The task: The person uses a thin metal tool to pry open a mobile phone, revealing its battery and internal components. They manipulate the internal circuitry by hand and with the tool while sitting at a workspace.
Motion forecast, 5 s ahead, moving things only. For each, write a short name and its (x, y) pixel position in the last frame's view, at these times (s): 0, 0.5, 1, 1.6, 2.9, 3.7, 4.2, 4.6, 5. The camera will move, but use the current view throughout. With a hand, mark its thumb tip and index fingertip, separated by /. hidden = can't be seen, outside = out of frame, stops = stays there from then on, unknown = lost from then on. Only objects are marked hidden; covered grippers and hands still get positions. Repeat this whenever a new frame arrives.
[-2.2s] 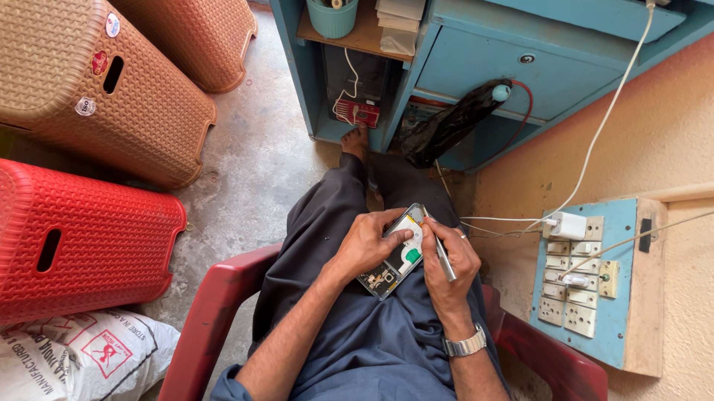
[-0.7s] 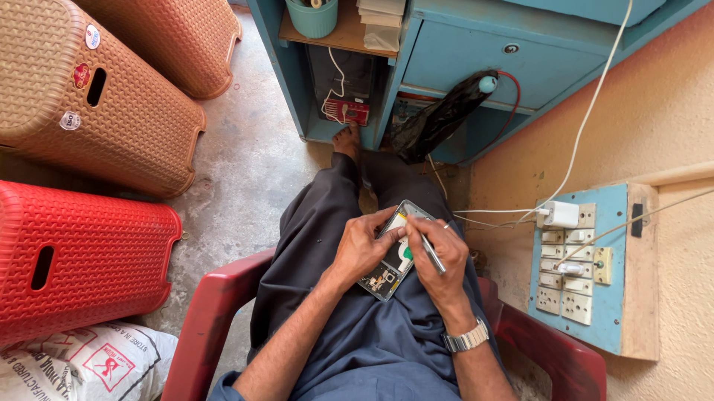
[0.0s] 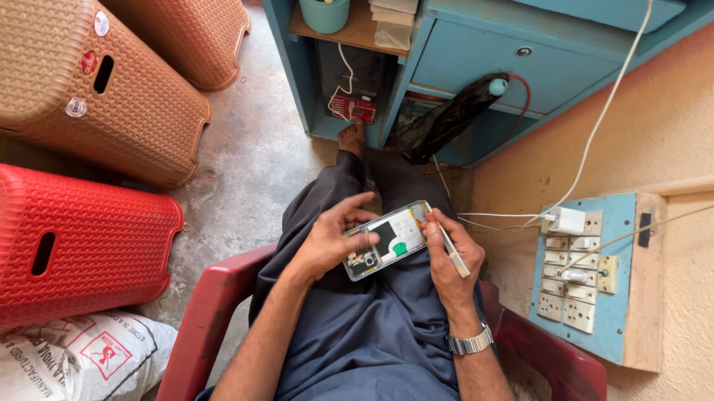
opened mobile phone: (387, 242) (388, 232) (390, 231) (391, 229) stops
thin metal tool: (447, 242) (446, 245) (436, 246) (416, 251) (395, 252) (406, 248) (405, 248) stops
left hand: (379, 240)/(373, 193) (375, 221)/(372, 205) stops
right hand: (431, 225)/(433, 210) (429, 227)/(432, 214) (422, 225)/(425, 215) (403, 232)/(404, 222) (381, 237)/(382, 226) (395, 231)/(395, 220) (393, 230)/(394, 219) (385, 233)/(387, 221) (387, 233)/(389, 221)

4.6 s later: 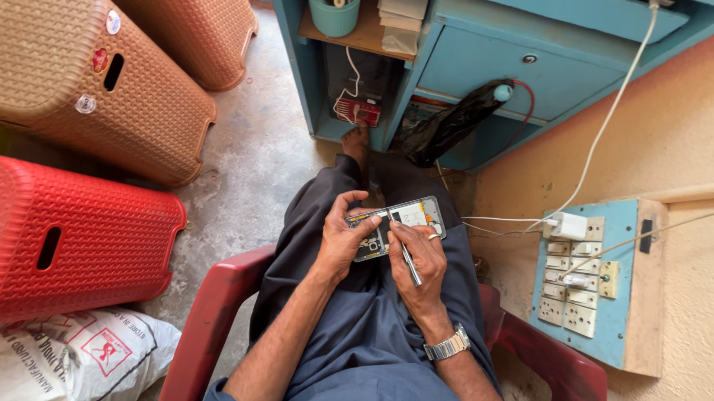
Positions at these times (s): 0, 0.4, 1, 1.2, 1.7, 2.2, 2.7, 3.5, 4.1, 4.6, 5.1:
thin metal tool: (405, 252) (406, 252) (411, 250) (430, 243) (425, 242) (424, 242) (426, 244) (418, 250) (428, 246) (416, 250) (405, 252)
left hand: (379, 219)/(367, 195) (379, 218)/(368, 196) (379, 219)/(371, 197) (384, 220)/(384, 211) (381, 212)/(375, 210) (367, 206)/(365, 206) (390, 228)/(381, 205) stops
right hand: (391, 236)/(394, 225) (393, 236)/(395, 224) (394, 235)/(396, 223) (415, 227)/(414, 217) (410, 229)/(409, 219) (409, 227)/(408, 218) (410, 229)/(409, 219) (402, 234)/(405, 224) (418, 229)/(420, 218) (404, 236)/(406, 226) (393, 236)/(393, 226)

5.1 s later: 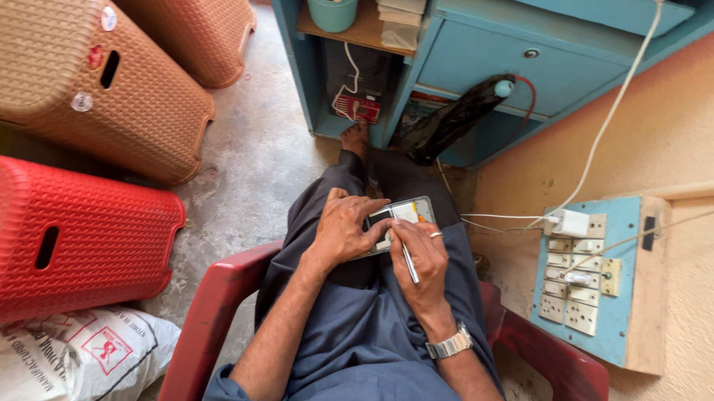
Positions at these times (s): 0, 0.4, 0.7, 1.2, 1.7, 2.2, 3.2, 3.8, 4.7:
thin metal tool: (405, 251) (423, 243) (433, 243) stops
right hand: (393, 234)/(393, 224) (414, 227)/(415, 216) (422, 224)/(424, 213) (418, 227)/(420, 215) (416, 227)/(418, 215) (417, 226)/(419, 215) stops

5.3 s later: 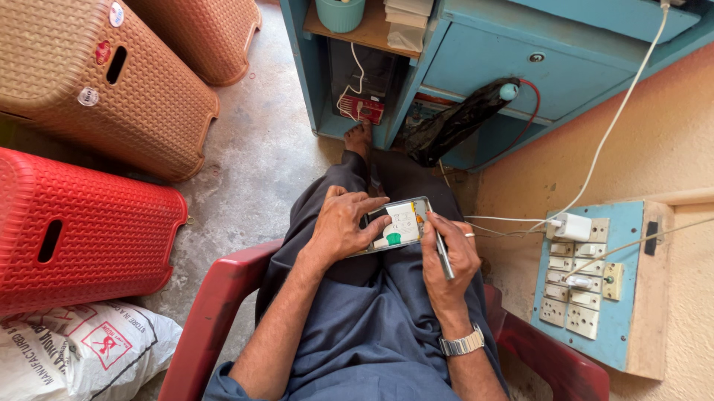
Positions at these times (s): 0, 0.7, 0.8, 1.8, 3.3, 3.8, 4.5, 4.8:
thin metal tool: (440, 243) (437, 248) (438, 243) (430, 243) stops
left hand: (388, 221)/(384, 200) (386, 196)/(390, 199) (369, 178)/(369, 188) (372, 216)/(372, 211) stops
right hand: (427, 226)/(429, 215) (420, 235)/(420, 221) (422, 230)/(423, 217) (414, 227)/(418, 215) (409, 227)/(413, 216) (408, 229)/(411, 217) (412, 226)/(416, 216) (413, 226)/(417, 216)

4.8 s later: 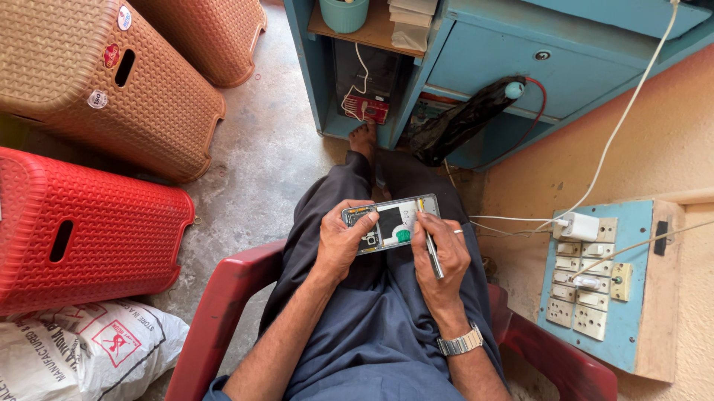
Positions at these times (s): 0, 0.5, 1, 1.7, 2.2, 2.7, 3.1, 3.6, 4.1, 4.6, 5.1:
thin metal tool: (431, 243) (439, 242) (420, 247) (433, 239) (441, 233) (433, 236) (412, 248) (445, 229) (439, 230) (453, 227) (454, 228)
left hand: (376, 214)/(373, 207) (375, 215)/(373, 206) (376, 214)/(374, 207) (377, 216)/(375, 208) (378, 215)/(375, 209) (378, 215)/(375, 208) (379, 214)/(375, 208) (373, 216)/(366, 205) (392, 194)/(389, 194) (419, 195)/(406, 194) (388, 219)/(381, 200)
right hand: (416, 226)/(420, 215) (425, 223)/(428, 213) (413, 226)/(414, 217) (421, 219)/(423, 210) (430, 215)/(433, 205) (419, 216)/(422, 207) (396, 229)/(396, 219) (432, 213)/(433, 202) (426, 214)/(427, 204) (444, 213)/(443, 203) (444, 211)/(444, 202)

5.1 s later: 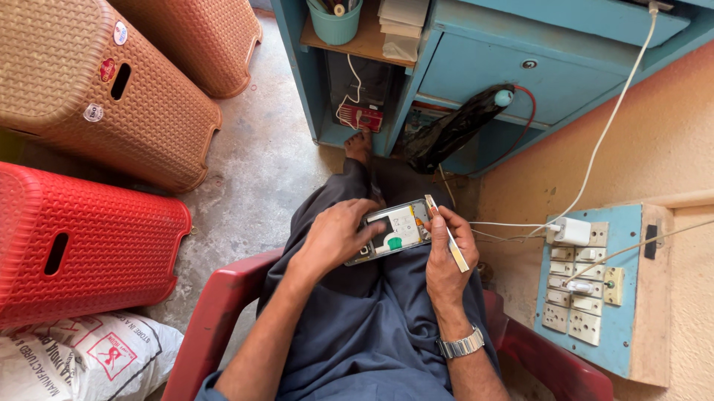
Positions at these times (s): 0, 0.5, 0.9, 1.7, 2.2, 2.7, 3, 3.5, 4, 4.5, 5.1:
opened mobile phone: (387, 232) (392, 229) (409, 232) stops
thin metal tool: (447, 234) (451, 234) (409, 259) (408, 259) (401, 262) (403, 258) (408, 257) stops
left hand: (382, 226)/(375, 207) (364, 224)/(373, 219) (376, 231)/(382, 225) stops
right hand: (437, 218)/(437, 208) (440, 218)/(440, 208) (392, 243)/(397, 230) (394, 240)/(395, 228) (387, 245)/(389, 236) (391, 243)/(394, 233) (396, 239)/(397, 231) stops

